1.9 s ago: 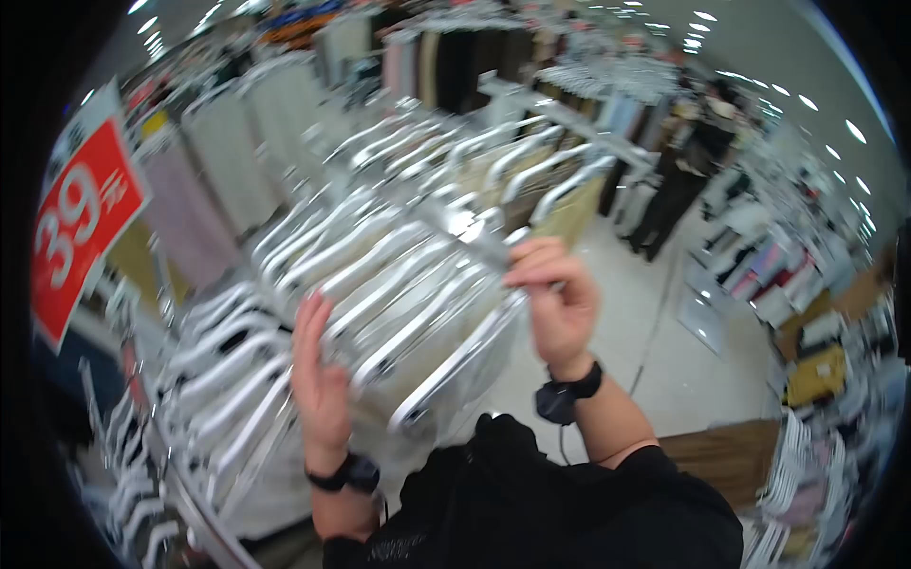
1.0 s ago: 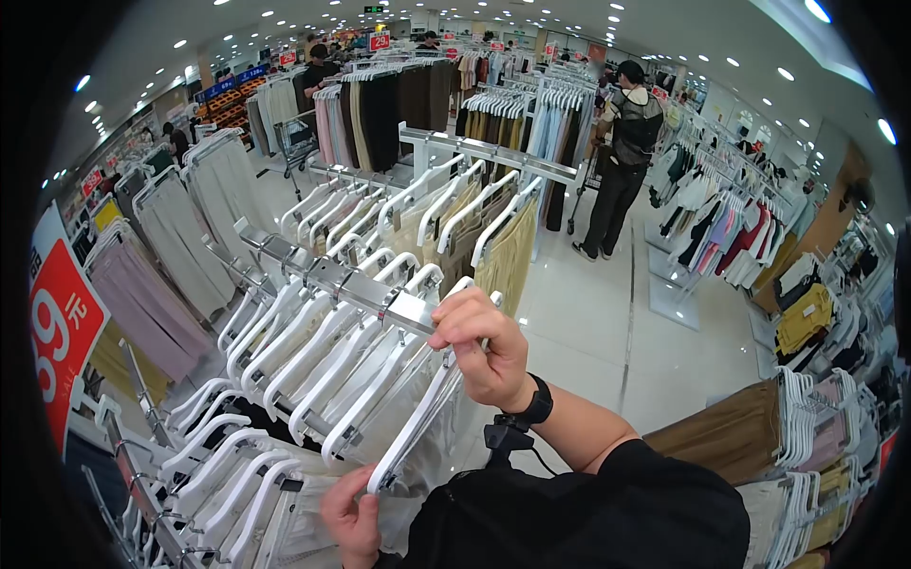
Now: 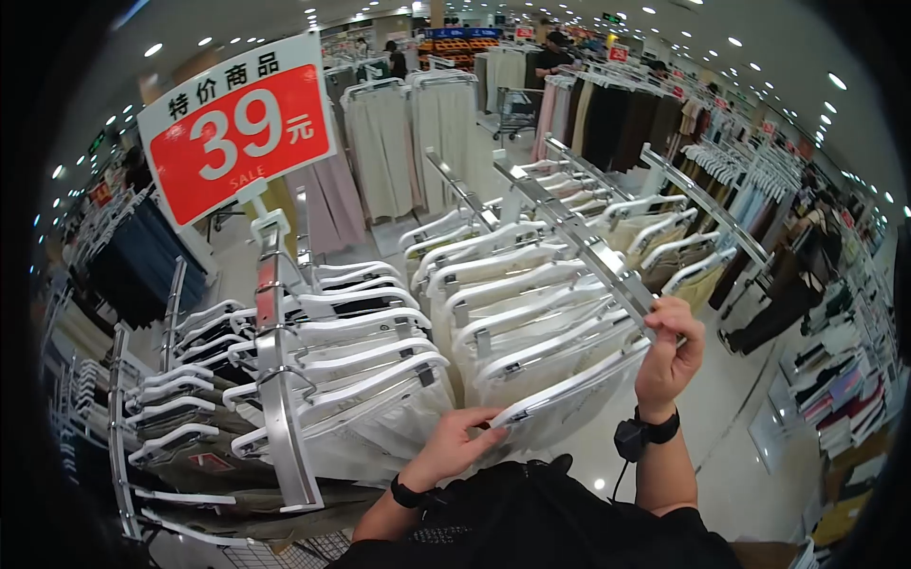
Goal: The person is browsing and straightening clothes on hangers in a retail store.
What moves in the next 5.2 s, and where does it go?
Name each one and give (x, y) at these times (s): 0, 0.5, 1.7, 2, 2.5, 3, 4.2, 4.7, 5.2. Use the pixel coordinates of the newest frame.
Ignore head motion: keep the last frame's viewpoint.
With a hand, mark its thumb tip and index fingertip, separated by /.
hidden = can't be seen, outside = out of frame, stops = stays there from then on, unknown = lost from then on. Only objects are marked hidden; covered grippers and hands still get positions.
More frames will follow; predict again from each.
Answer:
metal shopping cart: (320, 548) (320, 548) (320, 548) (320, 548) (320, 548) (320, 548) (320, 548) (237, 528) (232, 511)
left hand: (502, 430)/(506, 414) (451, 433)/(448, 409) outside outside outside unknown
right hand: (665, 324)/(664, 323) (668, 327)/(669, 320) (673, 323)/(668, 310) (661, 320)/(657, 304) (657, 321)/(650, 303) unknown

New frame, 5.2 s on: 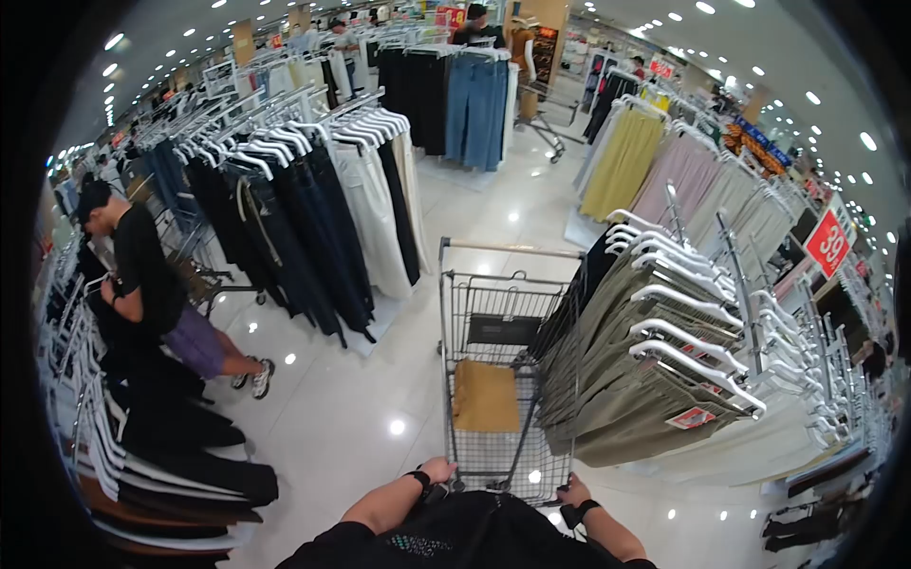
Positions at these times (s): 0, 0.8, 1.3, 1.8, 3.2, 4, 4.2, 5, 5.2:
metal shopping cart: (501, 377) (488, 337) (499, 285) (505, 244) (512, 203) (515, 207) (518, 208) (638, 210) (638, 210)
left hand: (457, 466)/(447, 469) (428, 431)/(419, 433) (433, 382)/(422, 375) (449, 327)/(449, 313) (470, 243)/(459, 242) (466, 242)/(452, 239) (470, 243)/(464, 239) (662, 144)/(662, 144) (654, 114)/(654, 113)
right hand: (554, 493)/(571, 471) (531, 457)/(535, 464) (529, 390)/(531, 395) (509, 366)/(508, 376) (474, 440)/(476, 444) (528, 391)/(525, 394) (514, 397)/(512, 402) (550, 295)/(548, 300) (533, 300)/(527, 308)

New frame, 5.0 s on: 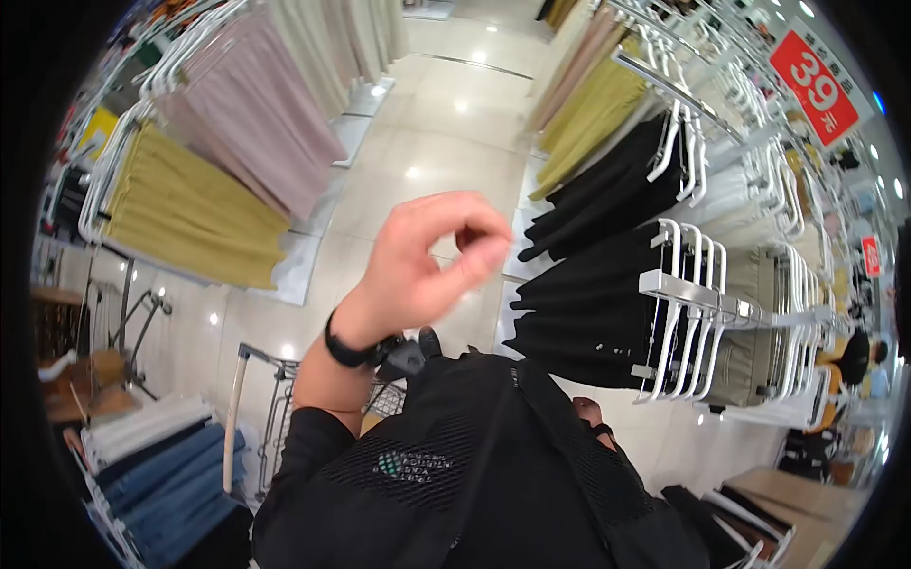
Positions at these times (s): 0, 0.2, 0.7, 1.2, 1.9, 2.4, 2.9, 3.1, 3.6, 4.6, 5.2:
black trousers on white hanger: (605, 213) (605, 213) (605, 213) (605, 213) (605, 213) (636, 153) (637, 129) (614, 103) (633, 82) stops
black trousers on white hanger: (655, 178) (655, 178) (655, 178) (655, 178) (655, 178) (655, 178) (655, 178) (655, 178) (655, 160) (627, 102) (641, 102)
left hand: (498, 262)/(498, 261) (458, 431)/(431, 435) (528, 146)/(557, 125) (414, 235)/(407, 232) (565, 102)/(564, 108) (639, 48)/(665, 59) (650, 60)/(665, 66) (650, 63)/(668, 69) (643, 67)/(652, 70) (647, 62)/(652, 60) (645, 70)/(649, 67)
right hand: (572, 404)/(570, 401) (546, 410)/(549, 410) (527, 365)/(523, 367) (526, 321)/(524, 321) (571, 242)/(569, 244) (657, 138)/(669, 143) (649, 141)/(655, 139) (626, 127)/(632, 123) (689, 167)/(700, 173) (632, 130)/(635, 126) (643, 135)/(649, 135)

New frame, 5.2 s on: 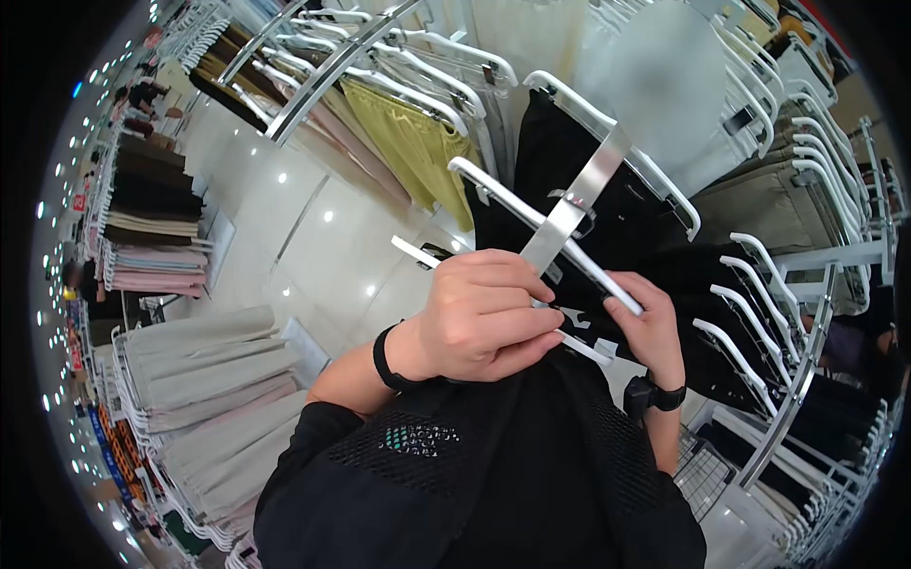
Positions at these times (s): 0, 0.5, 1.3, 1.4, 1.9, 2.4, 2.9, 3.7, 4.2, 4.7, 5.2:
black trousers on white hanger: (548, 256) (555, 297) stops
black trousers on white hanger: (605, 199) (605, 199) (573, 240) (564, 257) (567, 259) (559, 259) (559, 256) (543, 222) (544, 223) (562, 254) (568, 248)
right hand: (606, 302)/(605, 278) (646, 274)/(654, 242) (636, 280)/(633, 257) (634, 294)/(631, 272) (620, 312)/(623, 281) (608, 302)/(606, 279) (605, 298)/(604, 276) (580, 250)/(580, 207) (586, 252)/(588, 212) (623, 316)/(630, 281) (631, 282)/(638, 259)

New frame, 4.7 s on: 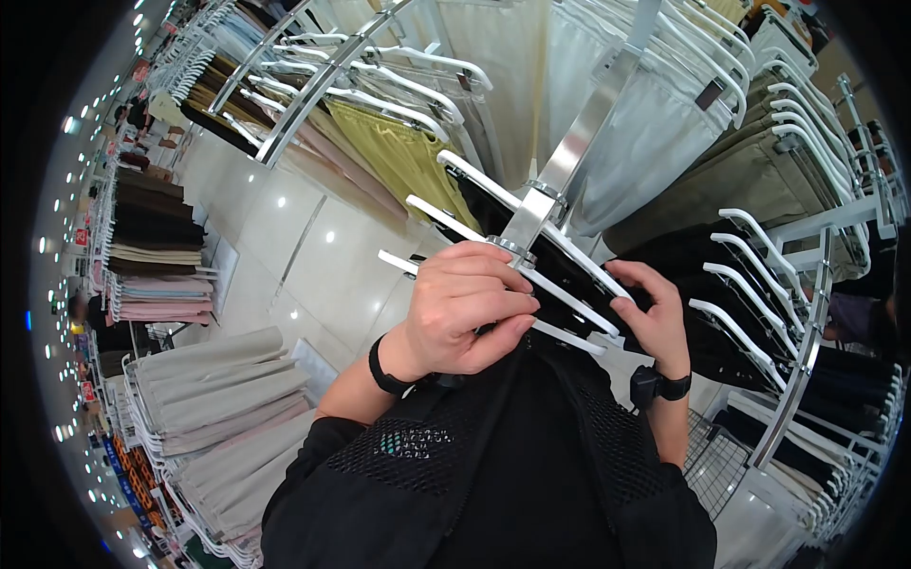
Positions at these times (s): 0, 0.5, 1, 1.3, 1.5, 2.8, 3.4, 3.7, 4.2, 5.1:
black trousers on white hanger: (541, 289) (541, 289) (541, 289) (541, 289) (541, 289) (540, 282) (585, 206) (581, 201) (579, 202) (593, 181)
black trousers on white hanger: (544, 245) (550, 239) (584, 188) (590, 182) (587, 180) (615, 161) stops
right hand: (612, 301)/(616, 265) (619, 267)/(623, 244) (662, 188)/(667, 182) (669, 186)/(676, 176) (668, 199)/(673, 188) (583, 312)/(580, 288) (640, 213)/(644, 203) (638, 207)/(641, 196) (638, 210)/(641, 199) (559, 343)/(551, 314)

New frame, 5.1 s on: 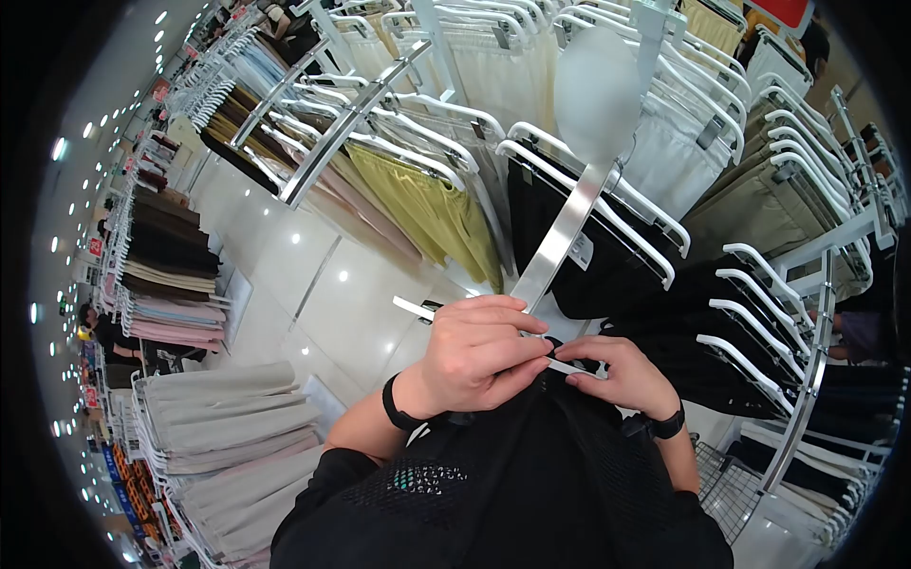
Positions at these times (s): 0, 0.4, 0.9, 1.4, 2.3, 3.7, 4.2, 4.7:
black trousers on white hanger: (548, 364) (549, 341) (568, 271) (568, 265) (579, 286) stops
right hand: (571, 383)/(563, 356) (582, 348)/(580, 334) (632, 276)/(633, 269) (632, 276)/(635, 266) (604, 432)/(603, 430) (670, 483)/(669, 480) unknown

